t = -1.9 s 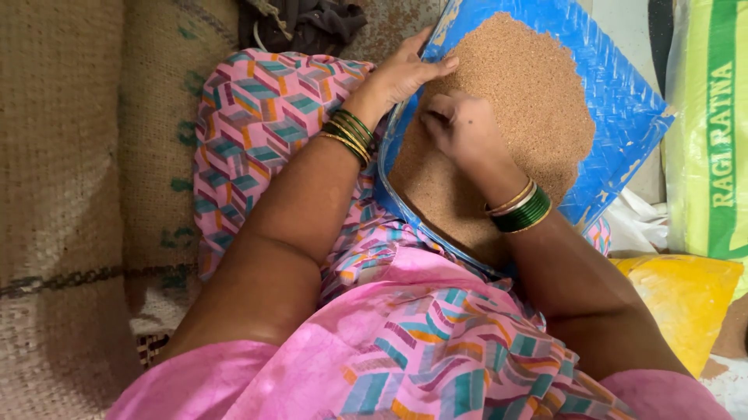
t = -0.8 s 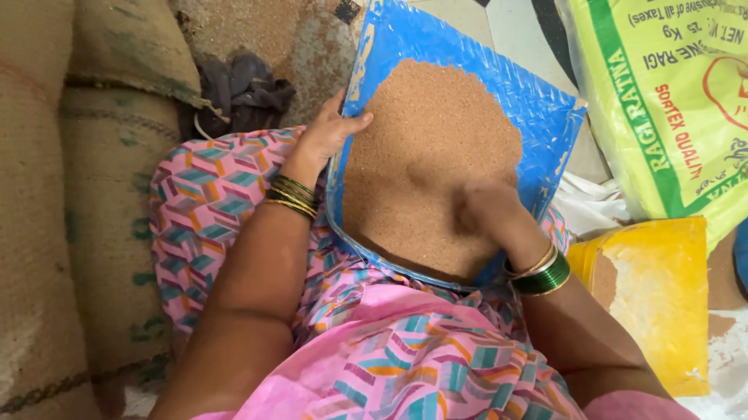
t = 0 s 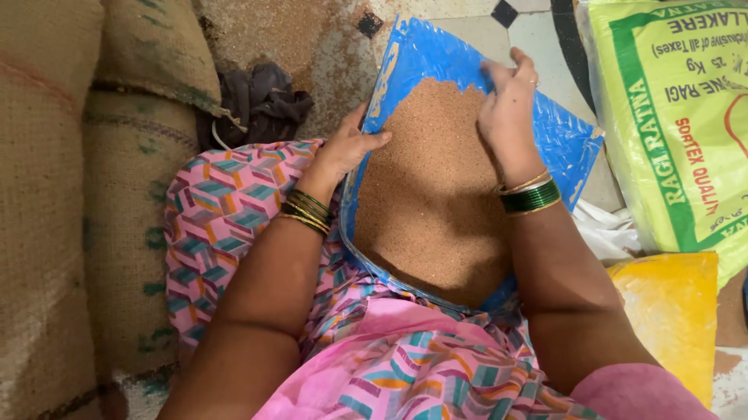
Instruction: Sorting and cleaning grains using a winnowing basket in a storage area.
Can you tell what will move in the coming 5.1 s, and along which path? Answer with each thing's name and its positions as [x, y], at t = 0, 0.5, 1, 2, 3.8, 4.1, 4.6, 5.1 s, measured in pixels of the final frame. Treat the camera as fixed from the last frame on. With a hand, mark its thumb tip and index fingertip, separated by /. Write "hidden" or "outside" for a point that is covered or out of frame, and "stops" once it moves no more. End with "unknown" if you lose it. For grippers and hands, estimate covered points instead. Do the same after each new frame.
left hand: [389, 137]/[386, 99] [388, 136]/[381, 101] [392, 137]/[382, 102] [390, 141]/[386, 107] [390, 120]/[388, 102] [397, 114]/[394, 104] stops
right hand: [496, 89]/[486, 62] [493, 78]/[475, 49] [484, 70]/[489, 18] [451, 69]/[444, 28] [436, 214]/[416, 193] [515, 135]/[513, 128] [434, 205]/[427, 198] [435, 196]/[431, 190]

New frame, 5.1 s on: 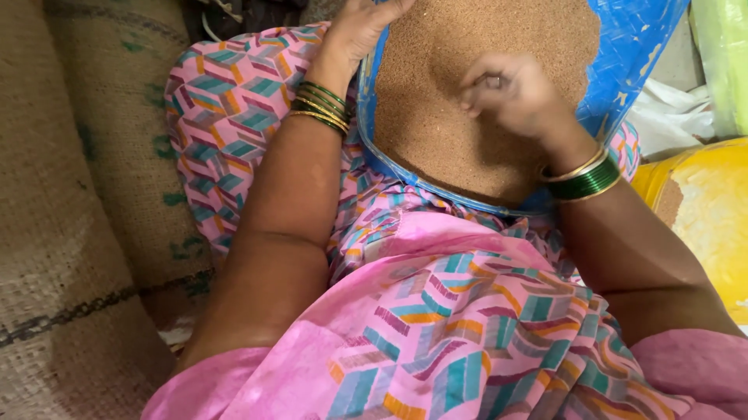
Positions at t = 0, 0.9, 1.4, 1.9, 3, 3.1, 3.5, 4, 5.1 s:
right hand: [464, 104]/[460, 97] [466, 95]/[459, 91] [445, 119]/[443, 108] unknown

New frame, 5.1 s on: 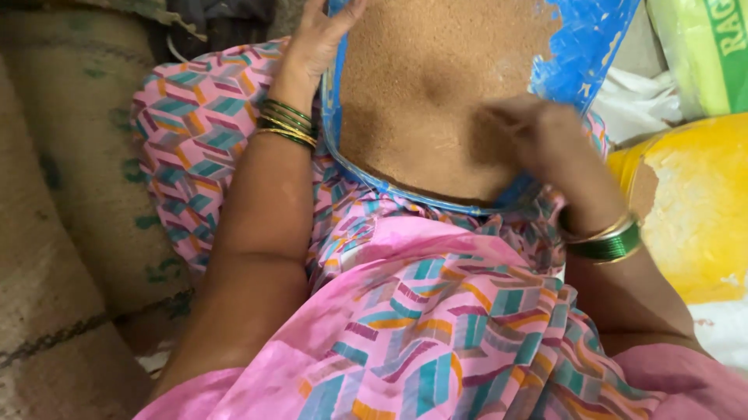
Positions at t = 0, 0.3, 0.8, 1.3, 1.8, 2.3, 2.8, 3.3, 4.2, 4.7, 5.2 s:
blue winnowing basket: [462, 64] [461, 66] [470, 67] outside [453, 67] [481, 29] outside outside outside outside [455, 23]
left hand: [362, 5]/outside [359, 12]/outside [352, 16]/outside outside [319, 19]/[356, 31] outside outside [363, 49]/[360, 23] [380, 4]/outside [370, 23]/[371, 14] [353, 65]/[358, 53]
right hand: [515, 139]/[495, 115] [495, 169]/[493, 167] [603, 82]/[611, 80] [674, 26]/[640, 63] [567, 77]/[557, 92] [574, 64]/[571, 56] [601, 20]/[616, 3] [585, 58]/[594, 39] [588, 18]/[585, 9] [572, 31]/[571, 24] [544, 56]/[542, 51]

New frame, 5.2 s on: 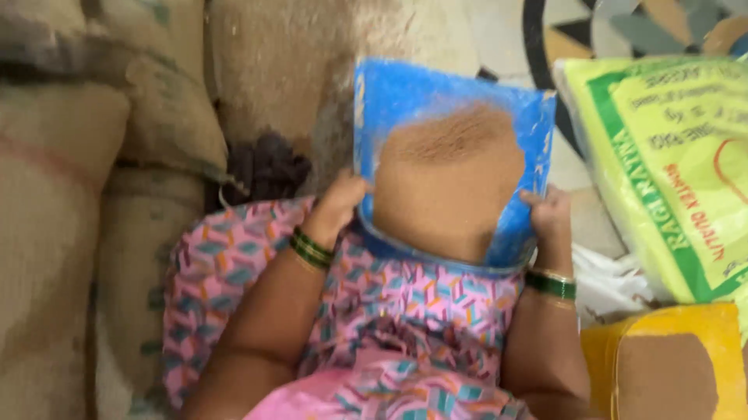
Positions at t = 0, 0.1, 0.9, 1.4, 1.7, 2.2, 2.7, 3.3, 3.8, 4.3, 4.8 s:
blue winnowing basket: [450, 166] [464, 144] [500, 103] [491, 122] [460, 160] [459, 170] [470, 148] [470, 159] [453, 169] [470, 160] [483, 146]
left hand: [370, 188]/[375, 179] [375, 179]/[382, 162] [384, 155]/[388, 138] [399, 170]/[401, 144] [381, 181]/[391, 164] [376, 190]/[380, 179] [382, 170]/[386, 154] [387, 177]/[392, 165] [373, 191]/[379, 176] [379, 186]/[384, 172] [383, 171]/[387, 155]
right hand: [521, 193]/[520, 190] [538, 194]/[537, 185] [566, 177]/[572, 161] [544, 180]/[544, 168] [539, 185]/[537, 184] [533, 195]/[532, 190] [550, 184]/[553, 172] [545, 186]/[546, 179] [532, 195]/[532, 189] [552, 200]/[554, 188] [559, 192]/[562, 177]

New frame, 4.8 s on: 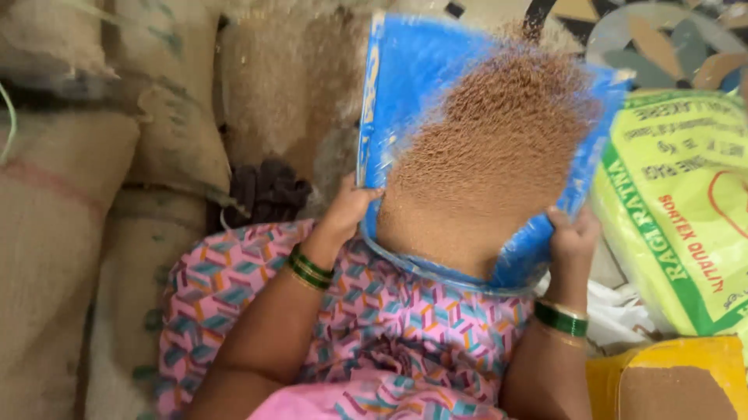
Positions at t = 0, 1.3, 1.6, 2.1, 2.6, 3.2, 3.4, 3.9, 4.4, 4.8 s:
blue winnowing basket: [482, 161] [467, 170] [449, 175] [468, 165] [501, 137] [482, 155] [469, 175] [462, 190] [471, 180] [483, 153]
left hand: [383, 185]/[386, 169] [384, 196]/[389, 180] [373, 205]/[379, 189] [368, 205]/[369, 190] [394, 178]/[398, 163] [388, 190]/[393, 173] [387, 197]/[394, 183] [380, 204]/[386, 195] [387, 194]/[389, 183] [390, 184]/[393, 167]
right hand: [557, 207]/[560, 192] [536, 214]/[534, 208] [530, 212]/[530, 206] [552, 224]/[562, 204] [565, 196]/[569, 180] [554, 205]/[558, 191] [541, 209]/[542, 199] [539, 214]/[538, 207] [550, 206]/[552, 197] [556, 203]/[563, 188]

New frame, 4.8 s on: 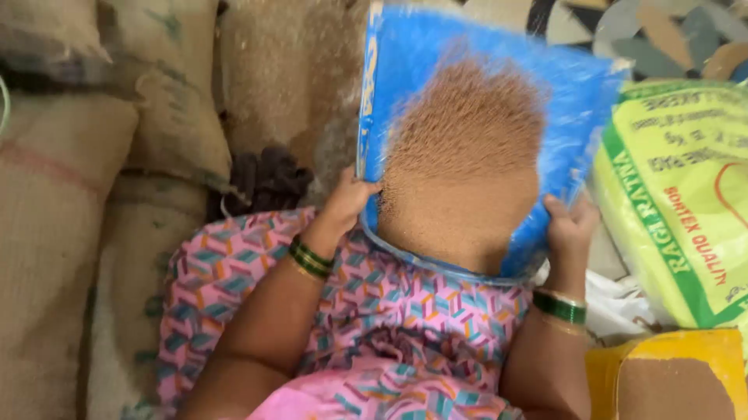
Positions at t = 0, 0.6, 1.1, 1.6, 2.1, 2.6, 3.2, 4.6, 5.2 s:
blue winnowing basket: [477, 149] [465, 168] [461, 170] [450, 191] [435, 174] [688, 243] outside [414, 200] [407, 195]
yellow winnowing basket: [669, 385] [669, 385] [669, 385] [669, 385] [669, 385] [669, 385] [669, 385] [662, 350] [733, 253]
left hand: [382, 182]/[385, 165] [375, 191]/[379, 178] [369, 202]/[373, 190] [371, 206]/[376, 196] [323, 136]/[344, 140] [314, 178]/[308, 171] [303, 151]/[279, 152] [345, 205]/[353, 163] [345, 192]/[351, 150]
right hand: [551, 199]/[558, 183] [544, 205]/[546, 194] [537, 216]/[537, 202] [529, 222]/[527, 217] [496, 266]/[498, 246] [634, 339]/[658, 343] outside [611, 381]/[606, 364] [652, 353]/[651, 329]

